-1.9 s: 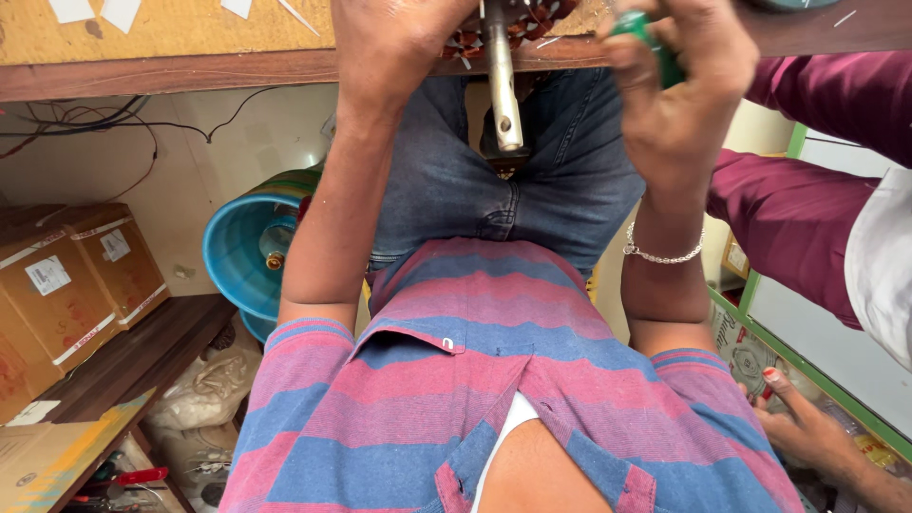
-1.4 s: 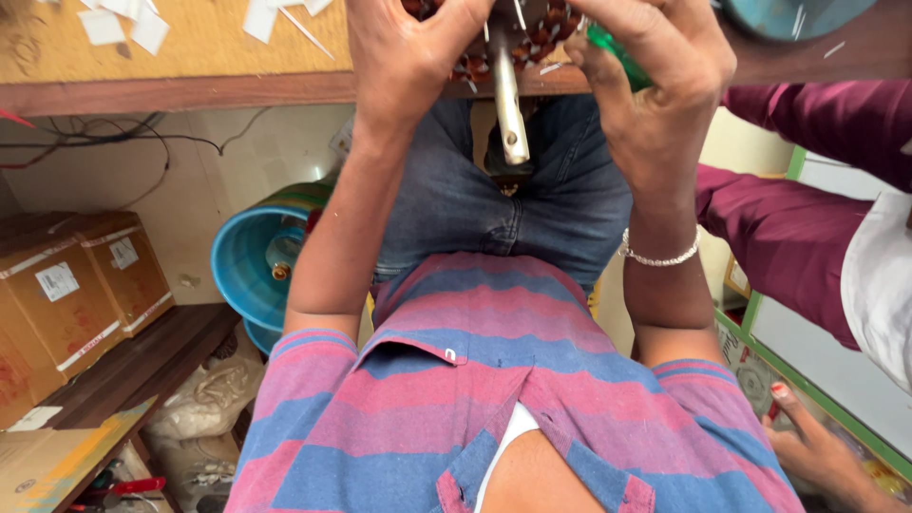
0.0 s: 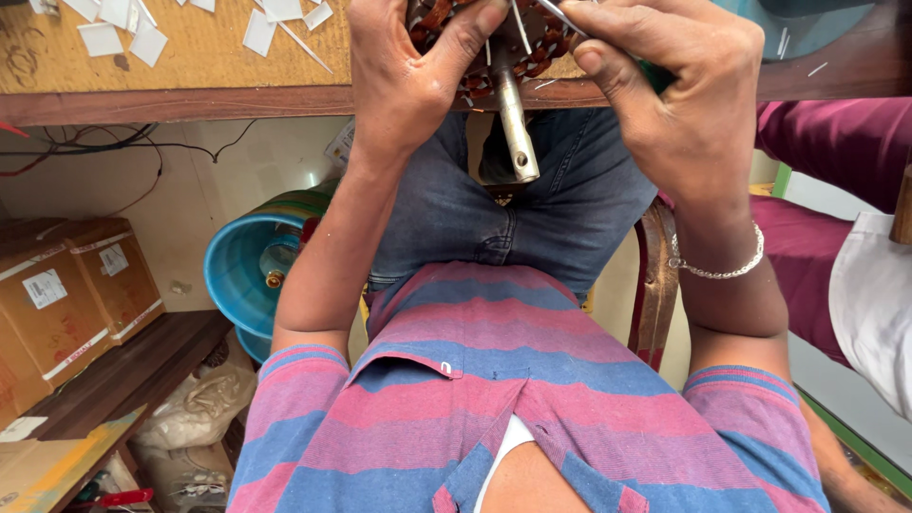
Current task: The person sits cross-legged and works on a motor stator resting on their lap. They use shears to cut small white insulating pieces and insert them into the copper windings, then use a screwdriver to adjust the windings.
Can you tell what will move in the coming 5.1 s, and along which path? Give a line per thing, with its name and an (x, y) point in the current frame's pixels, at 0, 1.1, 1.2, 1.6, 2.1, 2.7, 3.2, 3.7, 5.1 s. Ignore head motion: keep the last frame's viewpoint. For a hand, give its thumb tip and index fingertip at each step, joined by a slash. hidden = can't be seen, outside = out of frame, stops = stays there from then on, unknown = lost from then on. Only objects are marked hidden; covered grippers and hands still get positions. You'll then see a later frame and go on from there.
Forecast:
copper-wound motor stator with metal shaft: (499, 43) (488, 47) (487, 47) (483, 54) (476, 55) (481, 46) (477, 51) hidden (493, 54)
green-handled screwdriver: (581, 31) hidden hidden outside (503, 4) (521, 4) (525, 15) (669, 73) hidden
right hand: (593, 57)/(576, 13) (595, 38)/(557, 8) (598, 38)/(561, 7) (568, 25)/outside (613, 32)/(550, 8) (595, 31)/(540, 4) (587, 35)/(561, 20) (634, 58)/(633, 19) (580, 28)/(572, 39)

